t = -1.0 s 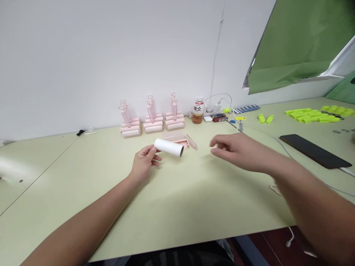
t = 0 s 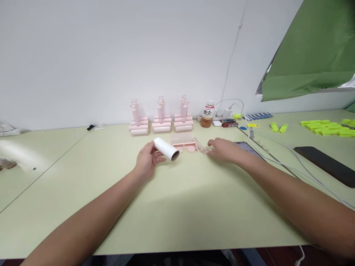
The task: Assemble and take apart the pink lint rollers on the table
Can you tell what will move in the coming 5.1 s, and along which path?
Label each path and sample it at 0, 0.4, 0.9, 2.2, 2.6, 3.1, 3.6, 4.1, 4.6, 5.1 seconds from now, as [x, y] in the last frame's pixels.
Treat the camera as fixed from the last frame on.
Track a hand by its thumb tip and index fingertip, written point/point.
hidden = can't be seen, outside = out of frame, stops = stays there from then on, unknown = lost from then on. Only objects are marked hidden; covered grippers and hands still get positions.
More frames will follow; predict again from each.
white adhesive roll: [166, 149] [172, 159] [184, 161] [182, 165] [174, 156] [162, 153] [163, 155] [170, 157] [175, 158] [179, 174]
round pink end cap: [191, 149] [191, 149] [190, 146] [187, 155] [175, 146] [163, 148] [152, 149] hidden hidden hidden
round pink end cap: [183, 150] [183, 150] hidden hidden hidden hidden [189, 164] [186, 155] [188, 155] [180, 157]
left hand: [155, 141]/[158, 144] [168, 144]/[167, 144] [186, 171]/[184, 159] [185, 174]/[184, 163] [177, 164]/[170, 150] [160, 149]/[153, 146] [160, 150]/[158, 149] [165, 152]/[163, 154] [171, 154]/[171, 159] [185, 175]/[177, 152]
right hand: [209, 151]/[208, 150] [190, 151]/[191, 156] [192, 147]/[189, 142] [191, 162]/[188, 156] [186, 163]/[182, 145] [182, 160]/[181, 162] [190, 167]/[188, 166] [185, 159]/[191, 159] [186, 160]/[192, 159] [181, 168]/[176, 157]

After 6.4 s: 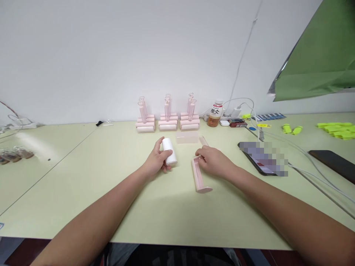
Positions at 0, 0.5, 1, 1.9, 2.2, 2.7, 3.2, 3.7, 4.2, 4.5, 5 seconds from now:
white adhesive roll: [169, 151] [173, 154] [176, 158] [182, 165] [183, 167] [180, 169] [184, 166] [183, 169] [183, 168] [181, 164] [179, 162]
pink roller frame: [199, 175] [189, 176] [196, 178] [193, 176] [193, 177] [185, 179] [190, 171] [192, 166] [192, 165] [189, 161] [187, 159]
left hand: [172, 150]/[163, 138] [177, 154]/[169, 139] [180, 158]/[173, 142] [187, 167]/[181, 147] [187, 169]/[184, 149] [177, 180]/[191, 158] [191, 170]/[192, 161] [194, 177]/[179, 171] [194, 176]/[178, 170] [191, 171]/[176, 167] [187, 168]/[175, 163]
right hand: [201, 158]/[197, 159] [198, 164]/[198, 165] [194, 159]/[194, 161] [192, 158]/[195, 162] [189, 159]/[195, 163] [191, 166]/[192, 166] [189, 168]/[192, 167] [188, 169]/[193, 167] [187, 167]/[192, 165] [186, 163]/[188, 161] [189, 161]/[187, 158]

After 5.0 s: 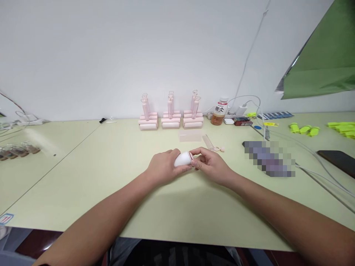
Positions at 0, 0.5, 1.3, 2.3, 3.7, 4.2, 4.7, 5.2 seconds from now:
white adhesive roll: [182, 160] [178, 152] [170, 148] [170, 147] [174, 157] [176, 160] [172, 155] [166, 150]
pink roller frame: [191, 157] [183, 155] [175, 152] [177, 149] [182, 159] [184, 163] [180, 156] [175, 151]
clear pink roller handle: [209, 143] [206, 140] [208, 143] [206, 148] [194, 160] [196, 164] [198, 157] [193, 150]
pink heart-loop handle cap: [220, 149] [220, 149] [220, 149] [220, 149] [220, 149] [220, 149] [220, 149] [212, 148]
left hand: [189, 166]/[178, 160] [179, 158]/[176, 150] [174, 146]/[169, 144] [174, 144]/[174, 148] [182, 160]/[181, 149] [183, 164]/[182, 152] [183, 157]/[178, 147] [177, 152]/[174, 145]
right hand: [192, 159]/[190, 156] [208, 147]/[204, 143] [220, 149]/[206, 141] [206, 148]/[206, 144] [194, 166]/[188, 160] [193, 168]/[187, 165] [214, 140]/[211, 139] [210, 153]/[206, 149]

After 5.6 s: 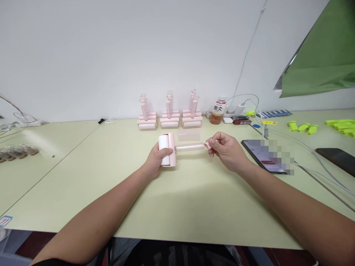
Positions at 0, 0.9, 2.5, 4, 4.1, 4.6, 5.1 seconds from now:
white adhesive roll: [164, 149] [166, 151] [187, 147] [184, 146] [184, 145] [183, 146] hidden
pink roller frame: [172, 149] [174, 152] [193, 153] [192, 149] [192, 148] [190, 148] [188, 154]
clear pink roller handle: [190, 148] [191, 152] [211, 156] [209, 157] [209, 156] [208, 157] [204, 155]
pink heart-loop handle cap: [208, 146] [210, 153] [238, 162] [235, 167] [235, 165] [233, 168] [227, 160]
translucent roller cover: [189, 135] [189, 135] [189, 135] [178, 139] [178, 140] [180, 145] [177, 149]
right hand: [208, 139]/[213, 144] [205, 143]/[202, 145] [202, 162]/[201, 155] [203, 161]/[200, 154] [203, 160]/[200, 154] [203, 162]/[198, 156] [198, 161]/[192, 153]

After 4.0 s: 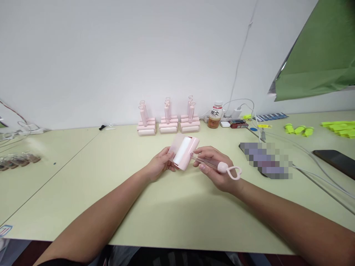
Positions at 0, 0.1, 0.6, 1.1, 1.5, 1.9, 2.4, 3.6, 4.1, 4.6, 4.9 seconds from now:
white adhesive roll: [182, 151] [182, 150] [181, 151] hidden hidden hidden hidden hidden hidden [192, 154] hidden
pink roller frame: [189, 154] [189, 153] [187, 153] [185, 159] [173, 152] [148, 135] [147, 134] hidden [145, 132] stops
clear pink roller handle: [206, 162] [206, 161] [204, 162] [201, 160] [170, 146] [142, 122] stops
pink heart-loop handle cap: [230, 171] [230, 169] [227, 172] [222, 165] [172, 142] [139, 114] stops
translucent roller cover: [176, 145] [176, 145] [178, 150] [176, 154] [174, 157] [149, 138] [147, 137] hidden [145, 136] stops
pink lint roller with handle: [168, 124] [168, 124] [168, 124] [168, 124] [168, 124] [168, 124] [168, 124] [168, 124] [170, 127] [182, 150] [174, 147]
translucent roller cover: [169, 130] [169, 130] [169, 130] [169, 130] [169, 130] [169, 130] [169, 130] [169, 130] [172, 132] [195, 153] [196, 148]
left hand: [176, 150]/[178, 152] [176, 150]/[179, 152] [179, 155]/[181, 152] [190, 168]/[188, 151] [165, 157]/[167, 148] [144, 138]/[144, 133] [142, 136]/[141, 129] [160, 121]/[159, 117] [170, 131]/[167, 131] [184, 152]/[182, 153] [175, 146]/[174, 148]
right hand: [200, 165]/[197, 159] [200, 165]/[198, 158] [200, 167]/[196, 161] [196, 165]/[190, 157] [188, 174]/[182, 158] [186, 178]/[179, 167] [184, 180]/[178, 172] [182, 179]/[177, 173] [184, 176]/[180, 171] [186, 159]/[184, 156] [192, 153]/[190, 147]

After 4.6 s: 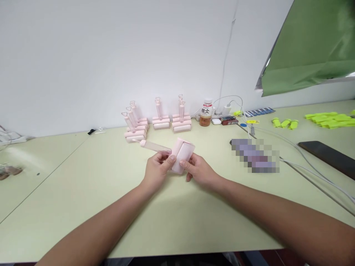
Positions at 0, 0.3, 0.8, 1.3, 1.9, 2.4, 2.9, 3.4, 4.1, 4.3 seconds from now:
pink lint roller with handle: [172, 151] [164, 149] [159, 151] [171, 153] [171, 154] [167, 161] [168, 161] [163, 169] [136, 169] [136, 169]
translucent roller cover: [185, 154] [185, 150] [190, 145] stops
white adhesive roll: hidden [174, 150] [169, 151] [181, 155] [179, 159] [181, 161] [181, 162] [182, 159] [184, 156] [183, 156]
left hand: [175, 154]/[174, 154] [165, 148]/[166, 149] [163, 148]/[163, 150] [174, 154]/[178, 158] [174, 157]/[174, 149] [173, 169]/[172, 157] [173, 168]/[169, 159] [174, 161]/[168, 158] [175, 171]/[172, 154] [175, 165]/[172, 154]
right hand: [178, 161]/[176, 157] [183, 153]/[182, 147] [198, 147]/[192, 138] [177, 161]/[178, 158] [177, 169]/[175, 160] [176, 169]/[178, 164] [176, 170]/[177, 162] unknown

